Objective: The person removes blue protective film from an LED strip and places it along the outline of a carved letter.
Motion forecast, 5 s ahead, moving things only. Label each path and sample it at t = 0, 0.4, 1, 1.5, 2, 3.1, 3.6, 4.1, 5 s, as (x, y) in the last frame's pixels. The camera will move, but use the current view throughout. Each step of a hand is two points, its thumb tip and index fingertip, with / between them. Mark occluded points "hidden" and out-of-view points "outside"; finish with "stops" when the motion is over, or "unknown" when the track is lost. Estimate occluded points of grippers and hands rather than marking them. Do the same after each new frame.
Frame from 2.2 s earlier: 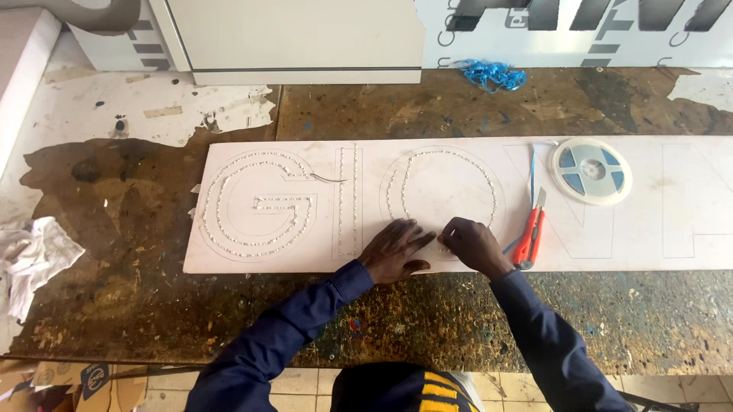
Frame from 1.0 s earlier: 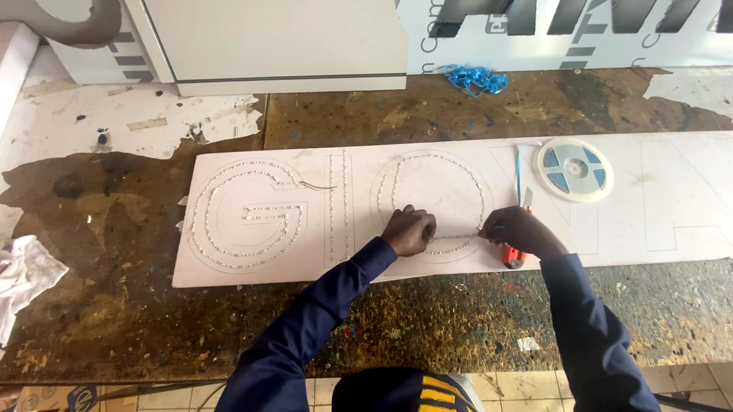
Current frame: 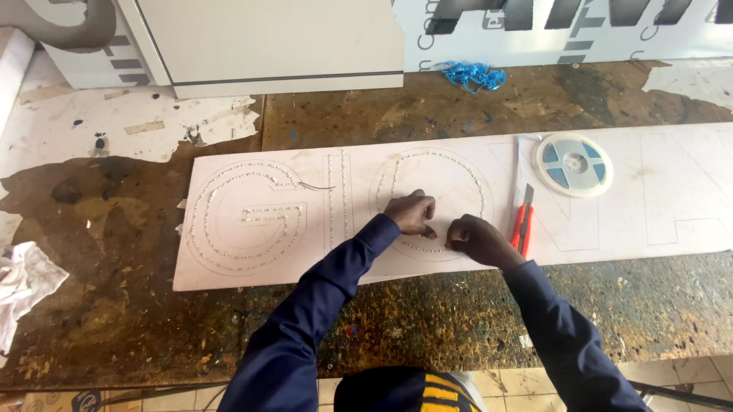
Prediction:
white LED strip: (441, 238) (441, 234) (449, 237) (449, 237) (459, 233) (481, 217) (483, 217) (487, 212) (487, 206)
blue protective film ribbon: (469, 246) (473, 251) (480, 258) (483, 259) (486, 243) (495, 190) stops
left hand: (436, 239)/(430, 219) (435, 235)/(431, 218) (441, 235)/(432, 220) (442, 235)/(435, 220) (450, 239)/(449, 224) (476, 226)/(474, 222) (479, 228)/(475, 222) (488, 226)/(484, 219) (488, 213)/(483, 207)
right hand: (449, 247)/(447, 240) (454, 232)/(446, 232) (461, 240)/(454, 235) (460, 236)/(455, 232) (473, 225)/(465, 223) (465, 234)/(457, 231) (464, 255)/(453, 242) (460, 256)/(453, 238) (459, 260)/(455, 232)

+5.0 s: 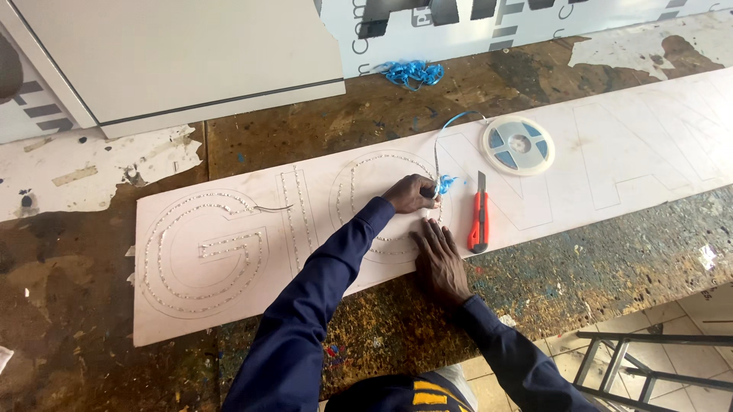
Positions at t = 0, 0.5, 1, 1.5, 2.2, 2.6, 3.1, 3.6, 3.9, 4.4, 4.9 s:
white LED strip: (439, 201) (437, 196) (435, 192) (432, 190) (423, 185) (420, 177) stops
blue protective film ribbon: (444, 183) (444, 182) (442, 181) (441, 179) (438, 179) (435, 176) (433, 177) (435, 177) (431, 176) (371, 129) (382, 127)
left hand: (442, 207)/(437, 202) (438, 203)/(437, 197) (439, 195)/(435, 188) (436, 187)/(432, 180) (425, 178)/(423, 171) (423, 170)/(419, 165) (418, 164)/(414, 160) (417, 164)/(413, 159) (417, 151)/(411, 147) (350, 110)/(351, 95) (413, 168)/(415, 167)
right hand: (420, 259)/(411, 233) (418, 259)/(413, 228) (406, 253)/(415, 220) (403, 247)/(416, 215) (401, 238)/(415, 207) (401, 232)/(415, 201) (404, 227)/(415, 197) (404, 214)/(415, 189) stops

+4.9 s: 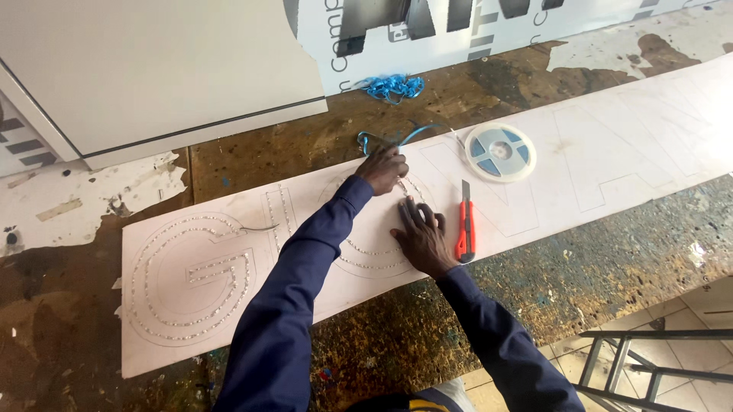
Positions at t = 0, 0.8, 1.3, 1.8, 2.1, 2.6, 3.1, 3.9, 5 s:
blue protective film ribbon: (364, 141) (359, 150) (359, 150) (359, 150) (359, 150) (359, 150) (358, 148) (383, 157) (393, 152)
left hand: (398, 179)/(399, 178) (401, 183)/(394, 180) (398, 184)/(395, 181) (398, 182)/(396, 180) (402, 181)/(398, 178) (399, 186)/(393, 181) (393, 179)/(384, 175) (388, 147)/(377, 134) (394, 177)/(385, 166)
right hand: (390, 231)/(400, 203) (392, 230)/(398, 201) (390, 230)/(396, 200) (389, 224)/(393, 195) (391, 223)/(394, 196) (388, 219)/(392, 194) (378, 217)/(395, 189) stops

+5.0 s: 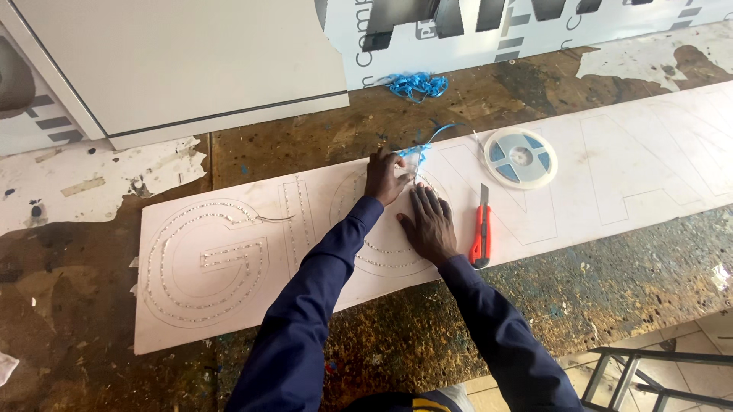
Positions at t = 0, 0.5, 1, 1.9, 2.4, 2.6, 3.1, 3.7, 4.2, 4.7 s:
white LED strip reel: (520, 158) (520, 158) (520, 158) (520, 158) (520, 158) (520, 158) (520, 158) (520, 158) (489, 142) (446, 160)
white LED strip: (416, 175) (415, 175) (416, 178) (405, 172) (405, 174) (406, 175) (404, 175) (407, 169) (423, 164) (430, 201)
blue protective film ribbon: (412, 152) (414, 153) (414, 153) (403, 153) (406, 148) (402, 156) (400, 160) (396, 165) (400, 175) (388, 201)
left hand: (411, 178)/(402, 166) (404, 180)/(416, 174) (413, 182)/(421, 172) (377, 159)/(389, 155) (399, 174)/(402, 169) (402, 172)/(393, 170) (401, 172)/(392, 166) (394, 180)/(401, 162) (428, 144)/(426, 164) (427, 217)/(429, 215)
right hand: (397, 214)/(412, 190) (398, 214)/(413, 190) (397, 215)/(411, 188) (398, 214)/(413, 191) (397, 214)/(413, 190) (398, 215)/(409, 190) (398, 214)/(408, 190) (457, 174)/(453, 142) (409, 179)/(409, 178) (441, 190)/(426, 190)

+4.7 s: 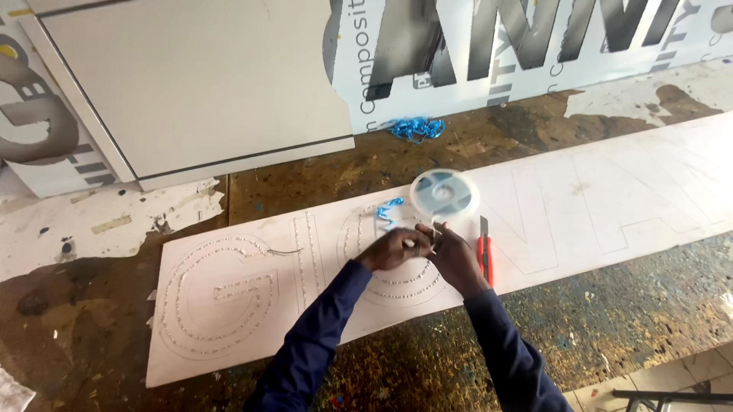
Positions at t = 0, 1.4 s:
white LED strip reel: (444, 196) (373, 189)
white LED strip: (433, 235) (404, 231)
left hand: (430, 250)/(433, 248) (378, 208)/(369, 191)
right hand: (443, 225)/(429, 224) (403, 244)/(396, 246)

